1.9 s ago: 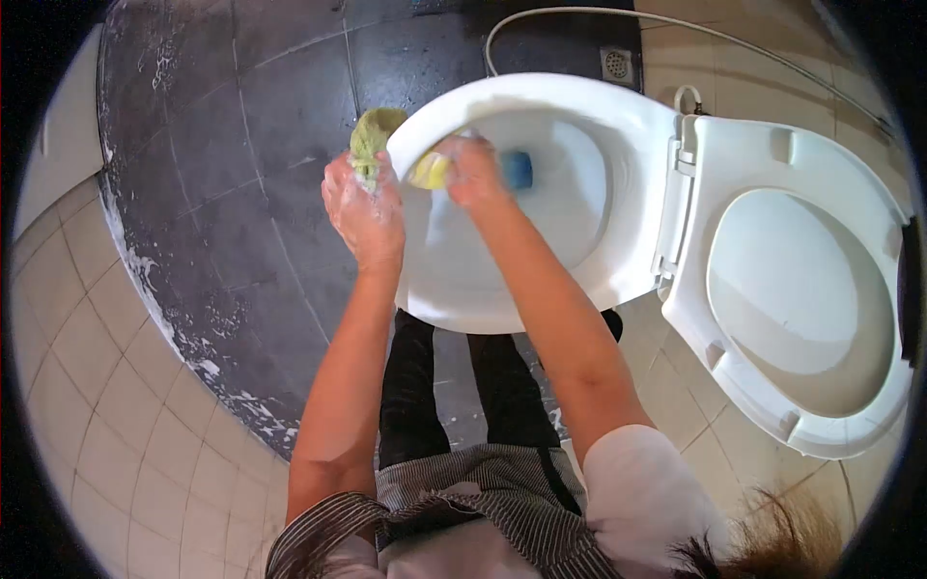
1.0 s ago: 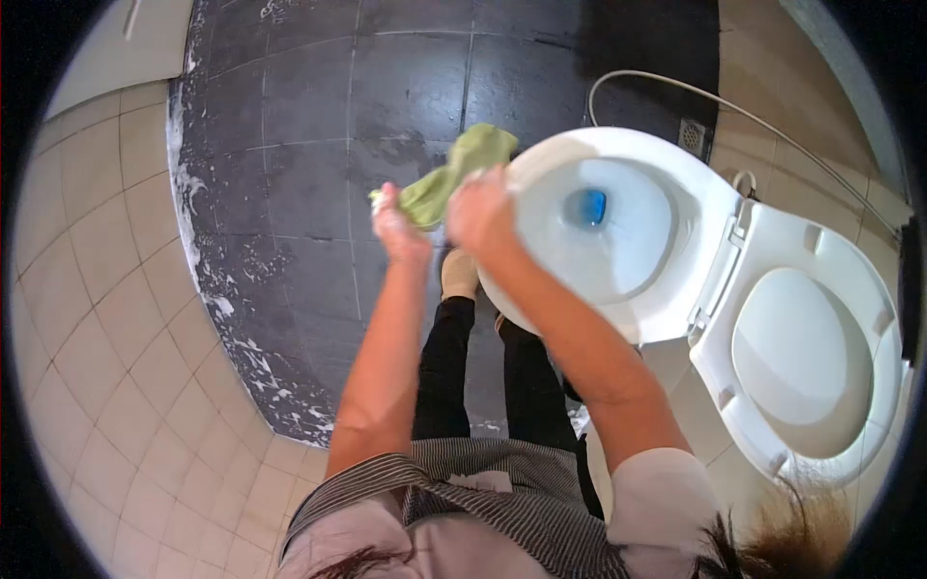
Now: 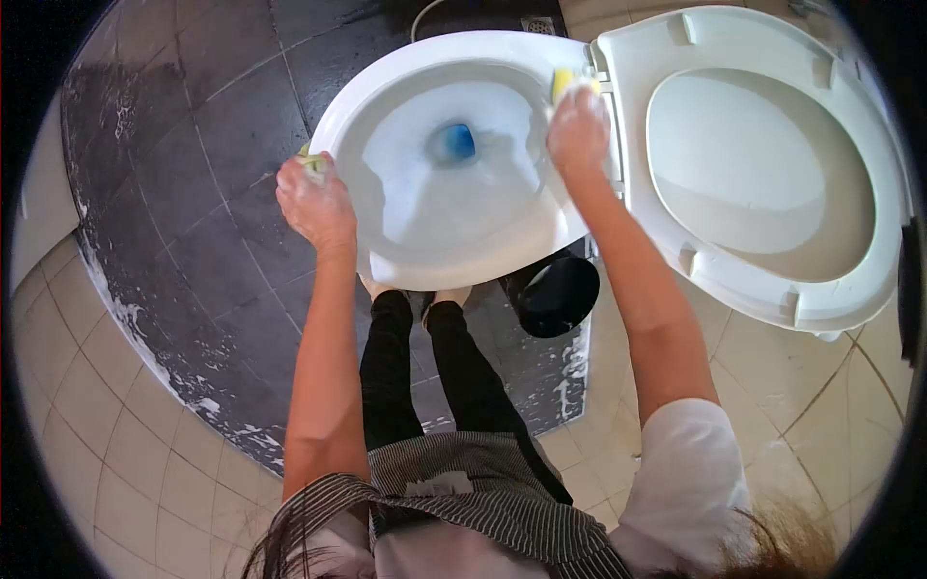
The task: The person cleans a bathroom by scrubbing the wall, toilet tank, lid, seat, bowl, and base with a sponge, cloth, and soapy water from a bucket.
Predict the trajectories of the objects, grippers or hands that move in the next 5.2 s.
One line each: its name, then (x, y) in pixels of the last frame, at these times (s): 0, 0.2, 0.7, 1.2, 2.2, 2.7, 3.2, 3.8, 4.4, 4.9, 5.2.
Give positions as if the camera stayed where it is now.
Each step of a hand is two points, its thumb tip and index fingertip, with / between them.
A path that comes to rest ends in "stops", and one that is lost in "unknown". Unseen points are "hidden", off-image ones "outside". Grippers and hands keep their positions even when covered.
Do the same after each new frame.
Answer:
green cleaning cloth: (309, 159) (312, 160) (295, 176) (301, 175) (316, 169) (199, 220) (131, 292) (210, 390) (217, 375) (204, 378) (195, 381)
yellow and green sponge: (568, 85) (571, 193) (494, 63) (536, 124) (596, 235) (252, 163) (393, 102) (575, 73) (581, 290) (559, 276) (549, 270)
left hand: (319, 154)/(303, 159) (325, 153)/(304, 156) (305, 158)/(312, 164) (325, 158)/(297, 160) (340, 165)/(299, 153) (166, 207)/(174, 205) (137, 311)/(135, 304) (173, 411)/(167, 406) (192, 430)/(185, 429) (182, 440)/(175, 441) (183, 426)/(176, 425)
right hand: (562, 101)/(571, 93) (560, 207)/(567, 200) (456, 119)/(458, 92) (517, 223)/(518, 211) (607, 211)/(605, 203) (272, 143)/(268, 138) (295, 143)/(308, 135) (568, 83)/(576, 78) (585, 290)/(593, 283) (503, 258)/(513, 246) (554, 265)/(550, 253)

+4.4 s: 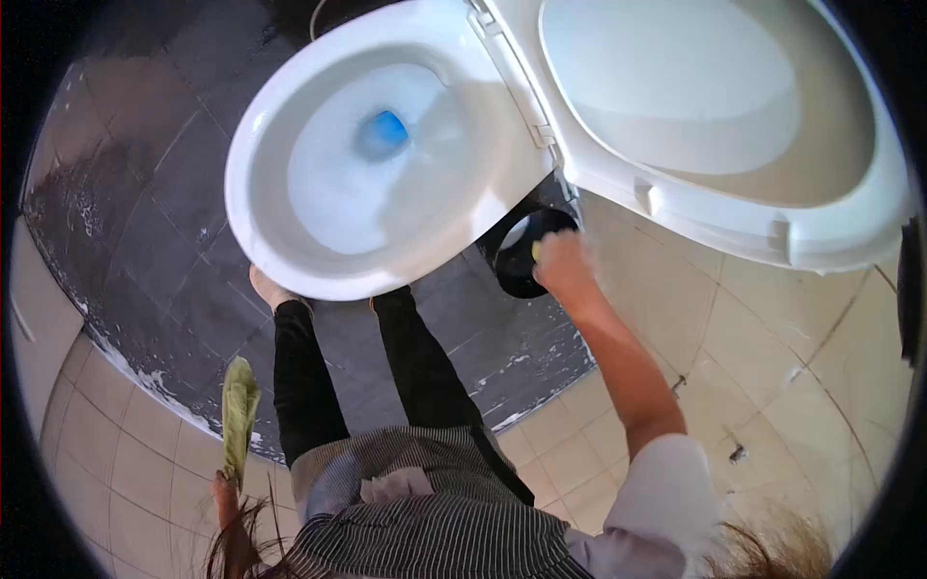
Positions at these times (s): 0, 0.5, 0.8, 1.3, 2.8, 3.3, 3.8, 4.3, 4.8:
green cleaning cloth: (239, 413) (228, 420) (221, 425) (188, 408) (245, 423) (247, 444) (224, 417) (233, 442) (246, 455)
yellow and green sponge: (539, 252) (522, 237) (515, 231) (878, 355) outside (594, 173) (708, 221) (737, 238) (654, 219)
left hand: (230, 468)/(224, 469) (223, 481)/(218, 483) (221, 468)/(215, 469) (197, 445)/(190, 442) (244, 476)/(240, 475) (224, 466)/(224, 465) (213, 455)/(218, 451) (223, 473)/(218, 468) (239, 484)/(237, 480)
right hand: (542, 251)/(552, 241) (478, 224)/(486, 210) (518, 225)/(513, 212) (850, 381)/(882, 355) outside (572, 183)/(573, 157) (685, 258)/(691, 228) (713, 272)/(717, 241) (644, 239)/(652, 212)

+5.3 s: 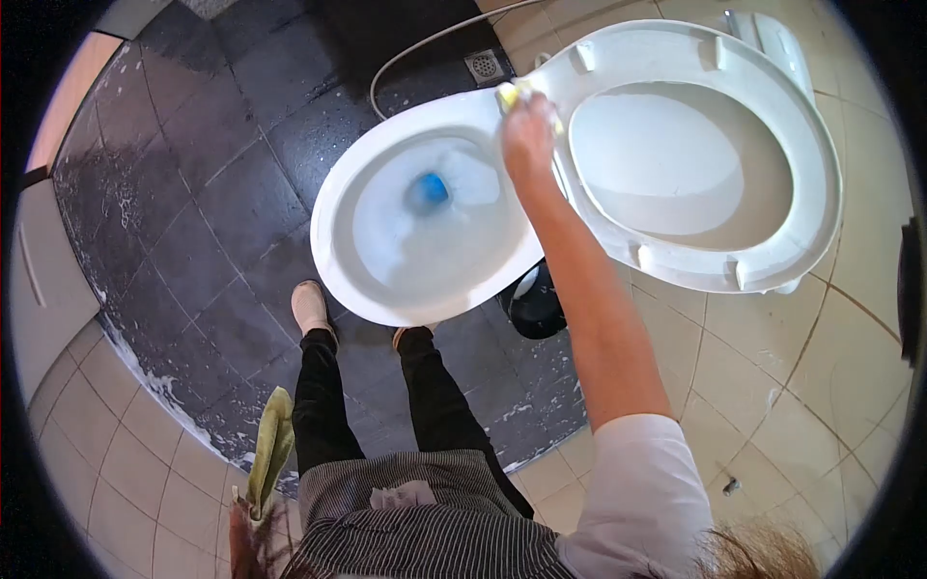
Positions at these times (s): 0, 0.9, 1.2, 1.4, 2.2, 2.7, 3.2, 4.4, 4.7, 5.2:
green cleaning cloth: (271, 449) (250, 426) (225, 440) (207, 452) (91, 350) hidden hidden outside outside outside
yellow and green sponge: (519, 101) (822, 223) (757, 280) (815, 323) (891, 210) hidden (823, 75) (556, 234) (591, 258) (632, 285)
left hand: (249, 496)/(249, 494) (226, 455)/(225, 455) (211, 461)/(210, 459) (198, 464)/(197, 461) (76, 362)/(78, 354) unknown
right hand: (520, 109)/(527, 108) (803, 263)/(813, 235) (736, 303)/(760, 281) (793, 343)/(829, 318) unknown

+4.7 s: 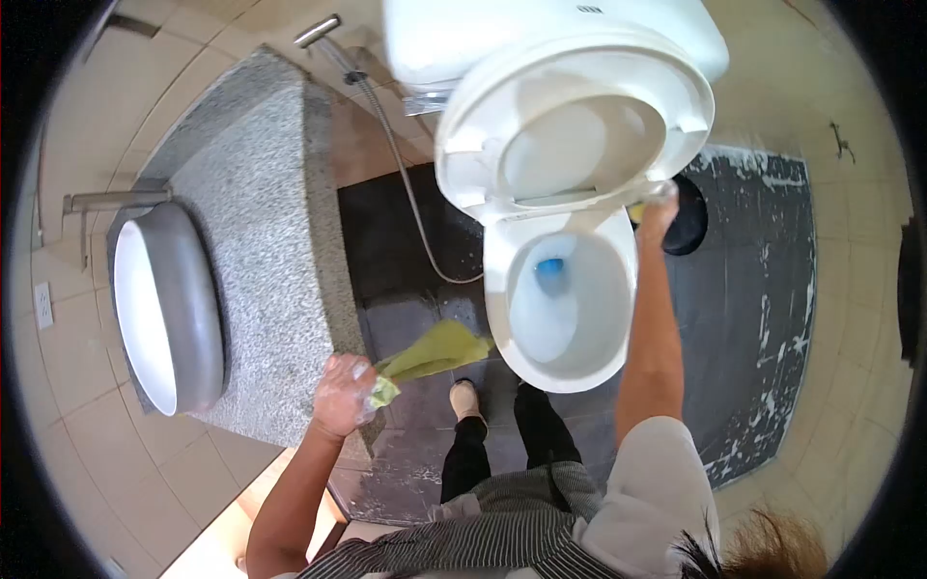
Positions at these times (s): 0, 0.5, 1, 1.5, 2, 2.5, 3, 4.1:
green cleaning cloth: (424, 356) (375, 343) (401, 374) (376, 368) (392, 368) (387, 344) (374, 351) (397, 349)
yellow and green sponge: (642, 208) (675, 187) (482, 43) (427, 86) (461, 207) (476, 224) hidden (510, 256)
right hand: (645, 183)/(646, 173) (688, 158)/(675, 152) (468, 95)/(480, 57) (470, 127)/(453, 100) (429, 221)/(435, 220) (469, 245)/(473, 224) (470, 266)/(476, 253) (497, 277)/(504, 264)

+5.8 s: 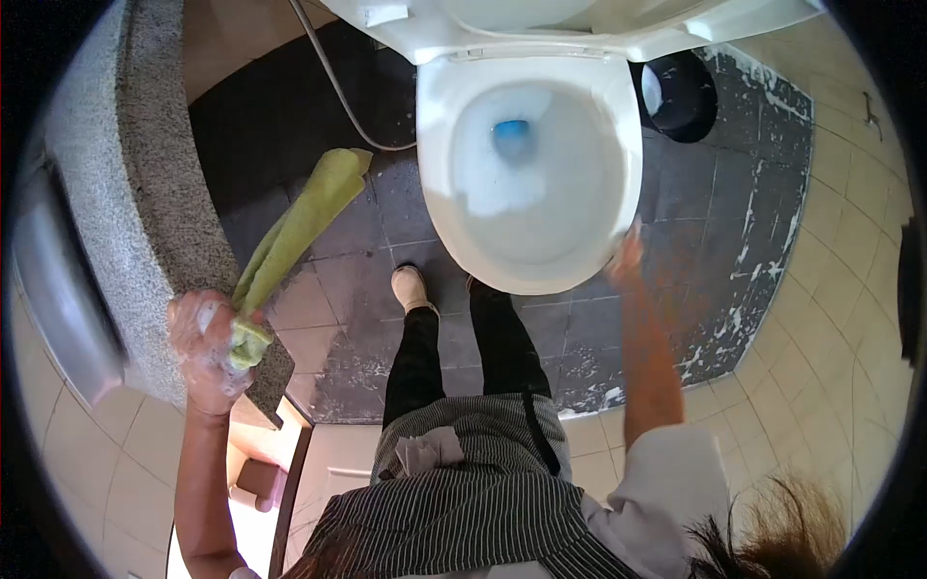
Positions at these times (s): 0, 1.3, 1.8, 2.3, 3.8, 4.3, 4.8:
green cleaning cloth: (297, 239) (311, 224) (322, 230) (317, 225) (317, 235) (320, 220) (317, 236)
yellow and green sponge: hidden (553, 102) (466, 156) (467, 138) (543, 135) (496, 113) (505, 160)
left hand: (252, 318)/(234, 311) (259, 313)/(230, 317) (260, 309)/(232, 318) (255, 311)/(229, 319) (250, 312)/(220, 322) stops
right hand: (628, 217)/(622, 211) (554, 122)/(549, 106) (468, 161)/(478, 145) (464, 142)/(478, 123) (546, 147)/(543, 130) (503, 124)/(509, 119) (502, 170)/(505, 155)

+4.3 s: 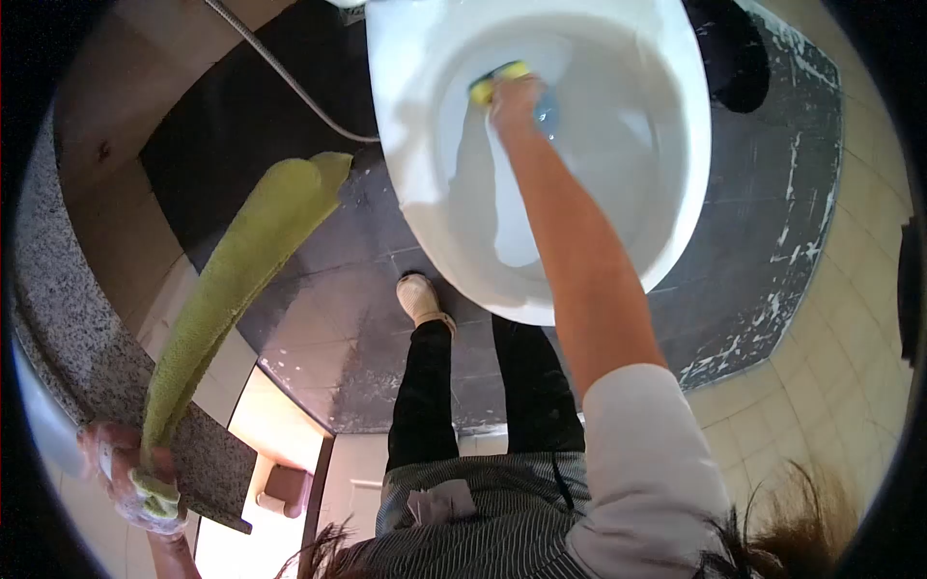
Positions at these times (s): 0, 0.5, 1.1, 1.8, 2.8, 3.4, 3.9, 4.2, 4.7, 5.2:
green cleaning cloth: (232, 282) (232, 307) (152, 399) (181, 364) (154, 425) (176, 370) (139, 426) (131, 473) (171, 537) (175, 550)
yellow and green sponge: (497, 81) (513, 143) (457, 188) (600, 251) (548, 24) outside (633, 317) (407, 225) (658, 469) (641, 508)
left hand: (160, 444)/(139, 451) (156, 446)/(135, 444) (155, 471)/(129, 478) (158, 452)/(134, 453) (153, 467)/(130, 466) (153, 454)/(129, 451) (156, 479)/(128, 468) (148, 489)/(128, 486) (140, 523)/(135, 512) (146, 542)/(137, 528)
right hand: (507, 96)/(514, 88) (511, 156)/(514, 135) (467, 187)/(464, 172) (590, 239)/(591, 228) (522, 92)/(542, 84) (670, 6)/outside (642, 255)/(631, 240) (456, 202)/(433, 187) (703, 465)/(687, 442) (635, 495)/(638, 484)

